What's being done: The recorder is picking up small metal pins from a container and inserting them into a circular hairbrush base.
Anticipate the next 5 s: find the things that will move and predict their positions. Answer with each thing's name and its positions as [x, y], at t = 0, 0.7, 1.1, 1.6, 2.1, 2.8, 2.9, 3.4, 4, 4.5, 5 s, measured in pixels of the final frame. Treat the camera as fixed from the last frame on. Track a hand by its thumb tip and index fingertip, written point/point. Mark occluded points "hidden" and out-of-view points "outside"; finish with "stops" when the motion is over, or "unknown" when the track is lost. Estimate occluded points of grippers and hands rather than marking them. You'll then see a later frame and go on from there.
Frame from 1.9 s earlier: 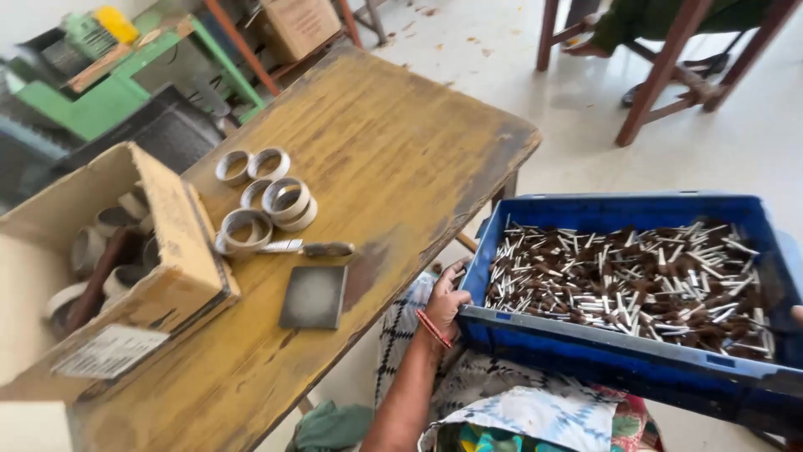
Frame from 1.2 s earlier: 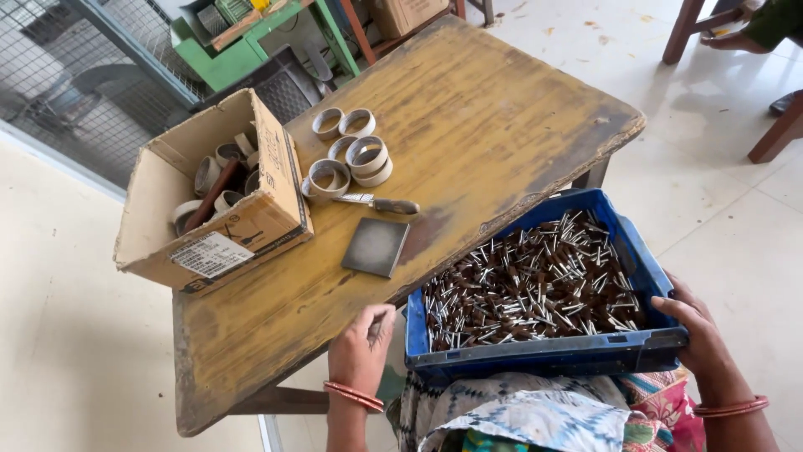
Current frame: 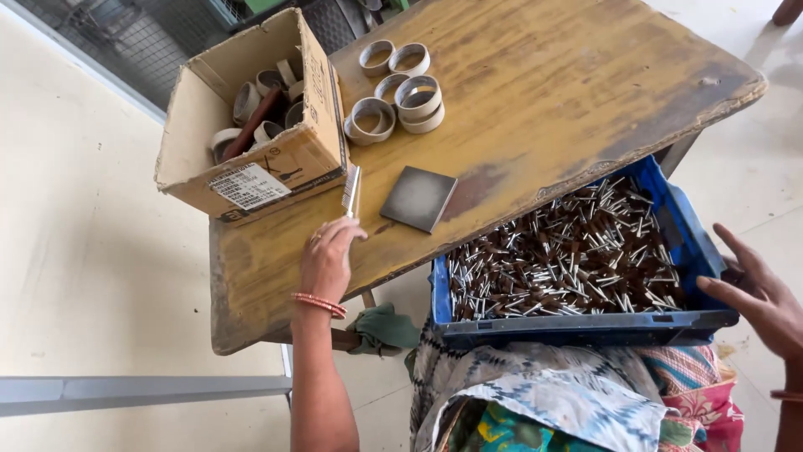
blue plastic crate of pins: [567, 261] [576, 243] stops
white cardboard ring: [418, 95] [473, 101] [511, 139] stops
bunch of bristle-tipped metal pins: hidden hidden hidden hidden hidden hidden hidden [569, 234] [578, 229] [561, 215] [568, 221]
left hand: [347, 239]/[363, 234] [458, 123]/[460, 117] [468, 179]/[459, 123] [538, 260]/[517, 222] [557, 267]/[515, 227] [556, 262]/[546, 220] [570, 260]/[561, 218] [591, 260]/[596, 235] [587, 253]/[578, 220] [577, 222]/[577, 220] [573, 219]/[581, 231]
right hand: [700, 278]/[718, 228] [597, 280]/[595, 268] [587, 304]/[587, 302] [590, 293]/[589, 286] [593, 295]/[591, 289] [601, 283]/[609, 287] [602, 278]/[610, 273] [585, 236]/[582, 220] [590, 238]/[595, 199] [583, 234]/[585, 218] [596, 231]/[592, 218]

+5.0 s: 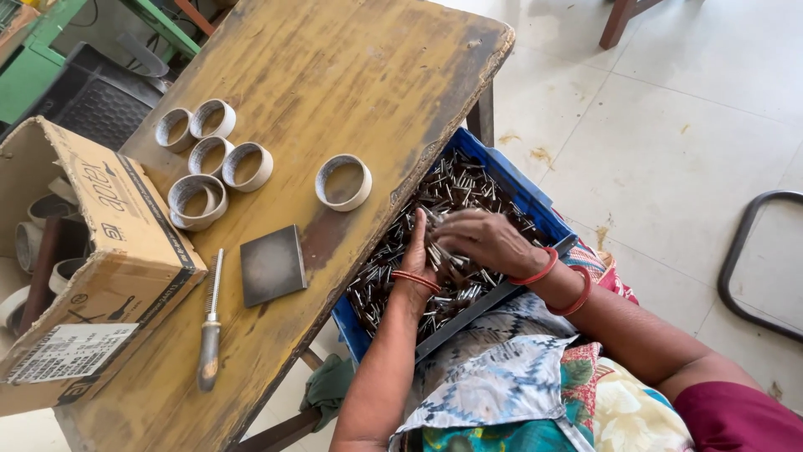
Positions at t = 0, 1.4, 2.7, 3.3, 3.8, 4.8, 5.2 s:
bunch of bristle-tipped metal pins: [434, 226] [446, 239] [429, 232] [434, 234] [427, 230] [434, 237] [430, 239]
left hand: [437, 223]/[449, 229] [453, 233]/[456, 233] [450, 241]/[446, 233] [422, 218]/[429, 223] [428, 221]/[447, 223] [458, 239]/[452, 221] [449, 234]/[445, 221]
right hand: [455, 232]/[446, 222] [461, 230]/[452, 221] [452, 248]/[435, 239] [454, 262]/[422, 258] [442, 272]/[431, 254] [442, 265]/[431, 221] [452, 241]/[443, 232]

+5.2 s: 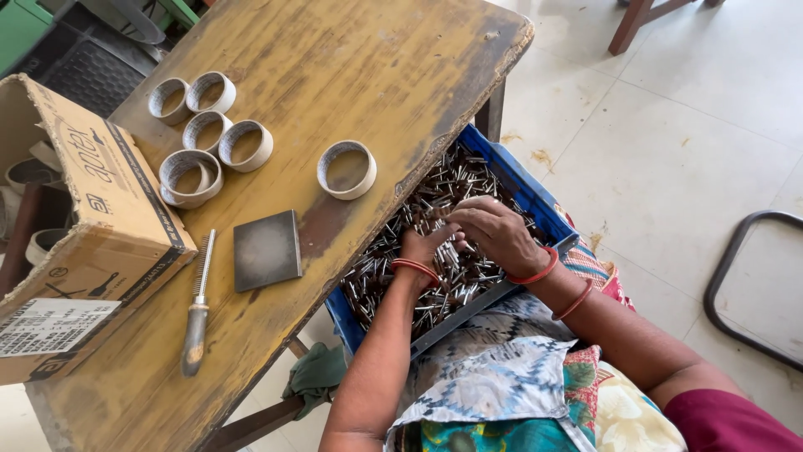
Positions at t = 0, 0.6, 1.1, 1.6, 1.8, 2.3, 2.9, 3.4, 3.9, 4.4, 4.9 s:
bunch of bristle-tipped metal pins: [433, 229] [442, 235] [431, 225] [449, 240] [436, 232] [435, 224] [431, 220] [432, 227] [447, 232] [436, 227] [443, 237]
left hand: [453, 225]/[449, 212] [467, 243]/[469, 221] [430, 208]/[438, 210] [452, 221]/[458, 212] [461, 234]/[458, 218] [450, 225]/[443, 215] [443, 213]/[451, 206] [427, 209]/[437, 208] [455, 220]/[461, 211] [445, 216]/[450, 209] [466, 246]/[468, 217]
right hand: [457, 232]/[449, 222] [450, 265]/[421, 217] [455, 259]/[437, 254] [438, 267]/[423, 218] [442, 268]/[428, 219] [451, 248]/[436, 225] [448, 252]/[441, 229] [448, 253]/[429, 241] [465, 207]/[460, 206] [465, 221]/[458, 208] [451, 273]/[422, 218]

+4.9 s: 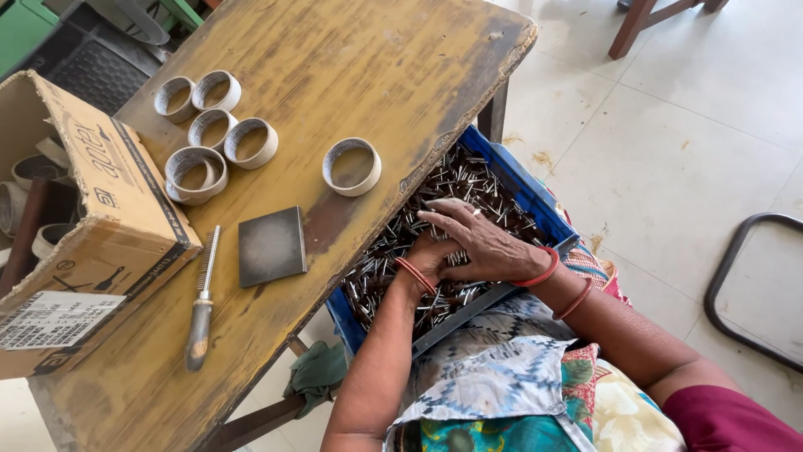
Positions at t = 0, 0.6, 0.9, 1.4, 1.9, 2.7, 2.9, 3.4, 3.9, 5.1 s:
bunch of bristle-tipped metal pins: [442, 236] [433, 223] [434, 221] [429, 228] [445, 237] [431, 218] [421, 216] [450, 245] [450, 228] [431, 225]
left hand: [464, 245]/[466, 217] [452, 232]/[447, 217] [443, 215]/[443, 209] [426, 218]/[431, 209] [462, 233]/[463, 216] [448, 223]/[448, 211] [440, 214]/[443, 206] [465, 237]/[466, 214] [467, 234]/[452, 204] [440, 213]/[444, 205]
right hand: [449, 272]/[420, 217] [451, 246]/[437, 234] [460, 230]/[456, 223] [451, 255]/[435, 250] [460, 217]/[457, 212] [454, 234]/[444, 224] [449, 238]/[441, 223] [450, 270]/[421, 213] [447, 237]/[440, 218] [450, 248]/[440, 228]

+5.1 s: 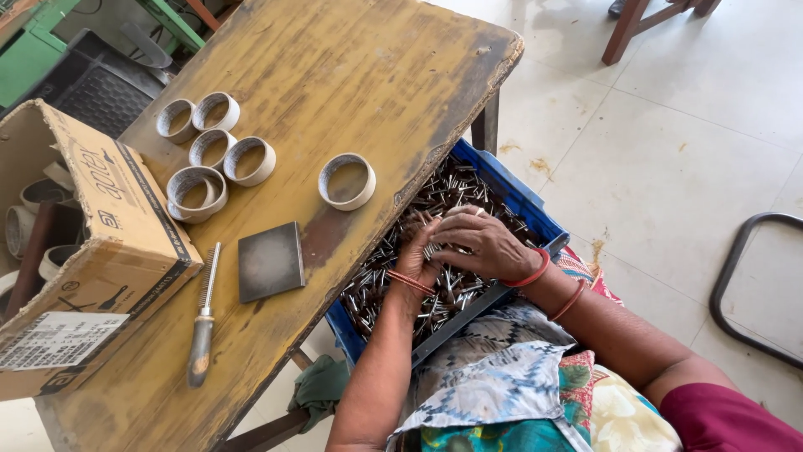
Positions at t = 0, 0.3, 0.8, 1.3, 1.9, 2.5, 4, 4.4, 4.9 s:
bunch of bristle-tipped metal pins: [424, 234] [436, 240] [452, 237] [447, 236] [424, 227] [425, 230] [422, 232] [421, 231] [440, 245]
single bristle-tipped metal pin: hidden hidden hidden hidden hidden hidden hidden [445, 214] [397, 250]
left hand: [433, 222]/[437, 214] [458, 248]/[459, 223] [472, 247]/[444, 203] [470, 247]/[434, 196] [440, 227]/[441, 217] [436, 226]/[434, 211] [431, 222]/[430, 210] [425, 221]/[424, 210] [453, 226]/[452, 214]
right hand: [442, 256]/[431, 237] [442, 276]/[417, 225] [452, 218]/[449, 213] [448, 224]/[444, 219] [442, 244]/[439, 233] [448, 228]/[449, 218] [443, 241]/[444, 228] [451, 220]/[453, 216] [391, 258]/[385, 246]

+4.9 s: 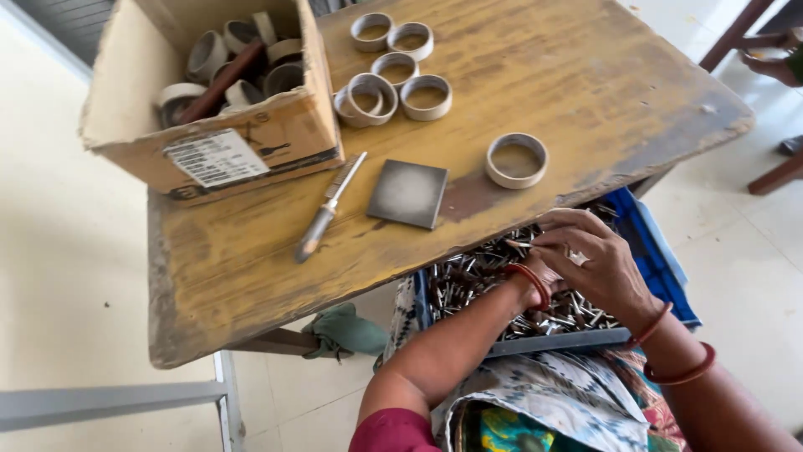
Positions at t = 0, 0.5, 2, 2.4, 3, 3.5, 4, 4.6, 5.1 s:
bunch of bristle-tipped metal pins: [552, 261] [557, 268] [564, 240] [585, 254] [568, 251] [576, 250] [562, 257] [586, 254] [644, 259]
single bristle-tipped metal pin: [518, 244] [356, 149] stops
left hand: [578, 250]/[580, 238] [581, 263]/[575, 237] [589, 257]/[589, 241] [599, 265]/[592, 206] [594, 273]/[587, 256] [597, 259]/[602, 249] [584, 273]/[589, 245] [596, 292]/[594, 220] [568, 212]/[570, 195]
right hand: [544, 243]/[543, 230] [412, 175]/[405, 147] [611, 238]/[609, 221] [626, 239]/[621, 229] [616, 242]/[614, 240] [619, 238]/[609, 240] [564, 286]/[571, 224] [569, 268]/[584, 240] [651, 228]/[632, 233]

